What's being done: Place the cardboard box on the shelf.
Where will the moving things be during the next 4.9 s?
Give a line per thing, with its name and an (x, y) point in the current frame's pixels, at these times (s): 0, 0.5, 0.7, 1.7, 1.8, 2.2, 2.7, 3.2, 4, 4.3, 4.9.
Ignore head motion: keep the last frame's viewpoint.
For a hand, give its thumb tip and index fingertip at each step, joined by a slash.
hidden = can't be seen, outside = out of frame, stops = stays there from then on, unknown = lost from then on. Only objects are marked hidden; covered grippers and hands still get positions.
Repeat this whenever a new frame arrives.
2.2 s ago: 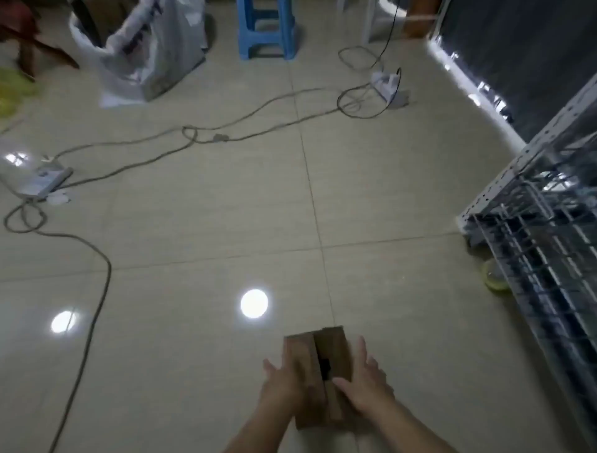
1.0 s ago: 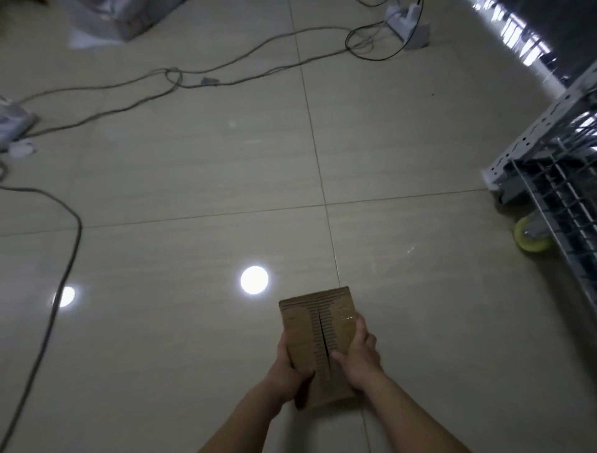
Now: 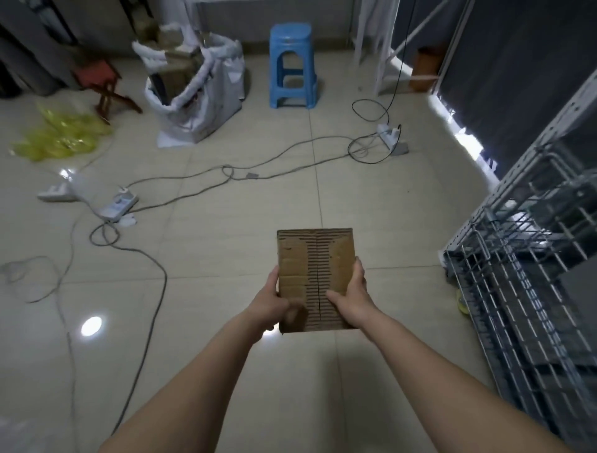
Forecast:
small brown cardboard box with torn top: (317, 279) (351, 128) (387, 31) outside outside outside outside outside outside outside outside
left hand: (302, 301)/(288, 264) (339, 150)/(299, 109) (382, 37)/(318, 3) outside outside outside outside outside outside outside outside
right hand: (328, 291)/(359, 257) (382, 150)/(427, 113) (434, 52)/(477, 14) outside outside outside outside outside outside outside outside

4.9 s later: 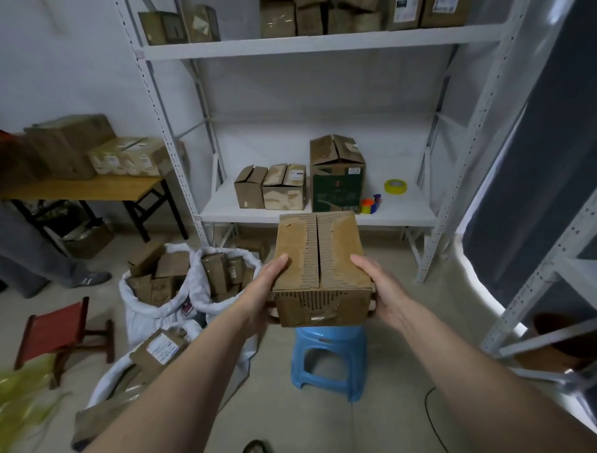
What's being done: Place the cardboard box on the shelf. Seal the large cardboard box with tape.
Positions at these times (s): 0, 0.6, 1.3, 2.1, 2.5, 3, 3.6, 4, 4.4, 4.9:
small brown cardboard box with torn top: (321, 269) (266, 204) (275, 173) (289, 155) (287, 152) (287, 156) (286, 173) (287, 168) stops
left hand: (288, 257)/(293, 267) (237, 182)/(243, 199) (254, 152)/(257, 166) (275, 136)/(277, 147) (275, 134)/(276, 144) (276, 138)/(277, 144) (274, 165)/(273, 160) (283, 156)/(282, 150) (322, 144)/(323, 137) (367, 148)/(367, 142)
right hand: (350, 257)/(343, 259) (273, 182)/(274, 189) (280, 152)/(283, 162) (295, 135)/(296, 140) (294, 132)/(294, 137) (295, 142)/(295, 143) (293, 163)/(294, 160) (299, 155)/(299, 152) (332, 142)/(331, 140) (378, 153)/(378, 153)

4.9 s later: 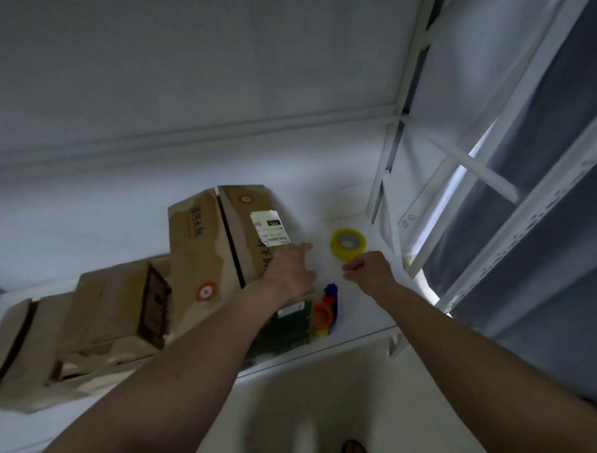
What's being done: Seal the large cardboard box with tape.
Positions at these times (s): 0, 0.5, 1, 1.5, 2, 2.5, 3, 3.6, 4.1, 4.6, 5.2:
large brown and green printed carton: (238, 266) (238, 266) (238, 266) (238, 266) (238, 266) (238, 266) (238, 266) (238, 266) (242, 271) (263, 272) (273, 281)
blue and orange tape dispenser: (324, 310) (324, 310) (325, 309) (328, 296) (336, 244) (317, 235) (273, 251) (264, 275) (258, 259) (275, 240) (288, 233)
left hand: (317, 272)/(311, 243) (328, 271)/(328, 250) (321, 259)/(312, 247) (322, 256)/(315, 244) (311, 224)/(312, 237) (285, 223)/(290, 223) (246, 230)/(249, 231) (220, 243)/(223, 247) (195, 269)/(185, 263) (257, 313)/(220, 286) (255, 324)/(256, 257)
right hand: (345, 276)/(344, 272) (343, 288)/(349, 294) (328, 316)/(343, 311) (334, 308)/(333, 306) (350, 257)/(353, 239) (338, 249)/(338, 220) (277, 271)/(270, 216) (254, 270)/(256, 276) (251, 256)/(254, 261) (269, 238)/(272, 243) (286, 229)/(283, 239)

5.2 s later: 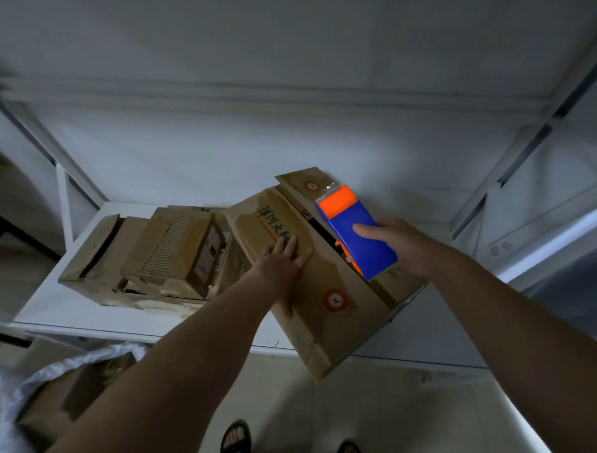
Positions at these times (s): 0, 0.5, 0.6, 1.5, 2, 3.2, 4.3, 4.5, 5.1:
large brown and green printed carton: (322, 271) (339, 285) (340, 285) (357, 277) stops
blue and orange tape dispenser: (354, 232) (352, 237) (355, 241) (342, 249) (338, 247) (302, 228) stops
left hand: (291, 313)/(312, 243) (375, 332)/(348, 273) (375, 325)/(344, 272) (292, 225)/(297, 236) (296, 214)/(301, 226) (259, 225)/(262, 226) (260, 234)/(259, 237) (265, 237)/(263, 241) (257, 257)/(263, 232)
right hand: (354, 228)/(347, 237) (350, 233)/(344, 244) (354, 238)/(347, 247) (347, 252)/(340, 257) (338, 249)/(336, 255) (295, 216)/(310, 223) (283, 219)/(311, 215) (283, 220)/(311, 213) (284, 219)/(309, 218)

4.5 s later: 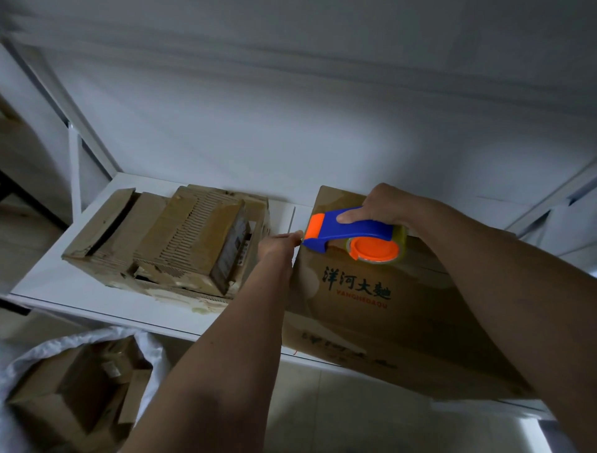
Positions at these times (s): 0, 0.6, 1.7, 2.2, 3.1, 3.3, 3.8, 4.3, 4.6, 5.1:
blue and orange tape dispenser: (355, 234) (356, 234) (398, 246) (402, 246) (445, 259) (464, 264) (488, 270) (493, 273) (498, 271) (538, 286)
left hand: (305, 235)/(301, 239) (295, 258)/(303, 228) (306, 247)/(304, 223) (341, 261)/(331, 231) (399, 288)/(372, 241) (398, 290)/(371, 241) (421, 303)/(383, 238) (431, 320)/(403, 249) (431, 319)/(403, 248) (437, 319)/(401, 246)
right hand: (335, 218)/(371, 214) (336, 217)/(366, 219) (379, 228)/(410, 229) (382, 232)/(411, 232) (422, 243)/(451, 240) (442, 249)/(472, 250) (463, 257)/(494, 257) (470, 268)/(494, 279) (476, 264)/(498, 272) (515, 280)/(535, 286)

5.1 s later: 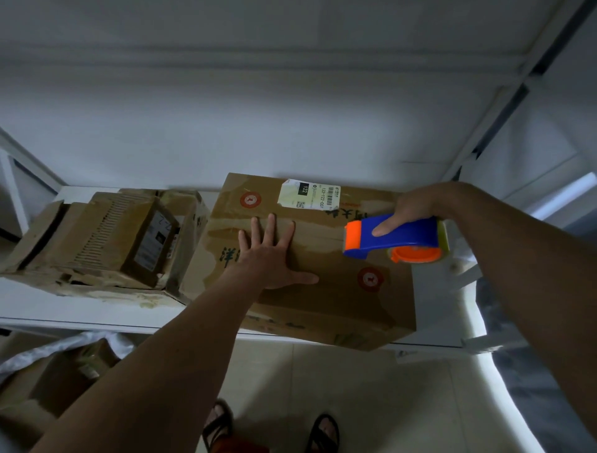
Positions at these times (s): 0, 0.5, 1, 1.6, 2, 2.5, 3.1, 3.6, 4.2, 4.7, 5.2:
large brown and green printed carton: (303, 259) (303, 257) (305, 255) (286, 239) (282, 235) (284, 235) (284, 235) (283, 233) stops
blue and orange tape dispenser: (395, 238) (403, 240) (448, 244) (421, 253) (425, 264) (447, 273) (454, 276) (433, 275) (440, 268) (424, 249) (382, 192)
left hand: (317, 279)/(290, 220) (351, 289)/(329, 229) (383, 286)/(340, 224) (380, 305)/(362, 229) (363, 305)/(353, 230) (367, 308)/(353, 231) (372, 252)/(359, 225) (386, 249)/(360, 216) (381, 250)/(364, 213) (373, 263)/(372, 216) (367, 302)/(327, 234)
right hand: (373, 235)/(396, 238) (379, 237)/(402, 239) (423, 241)/(449, 241) (409, 243)/(429, 254) (412, 250)/(431, 264) (433, 260)/(447, 274) (433, 266)/(457, 276) (406, 268)/(432, 263) (425, 255)/(459, 269) (415, 237)/(443, 259) (378, 200)/(396, 194)

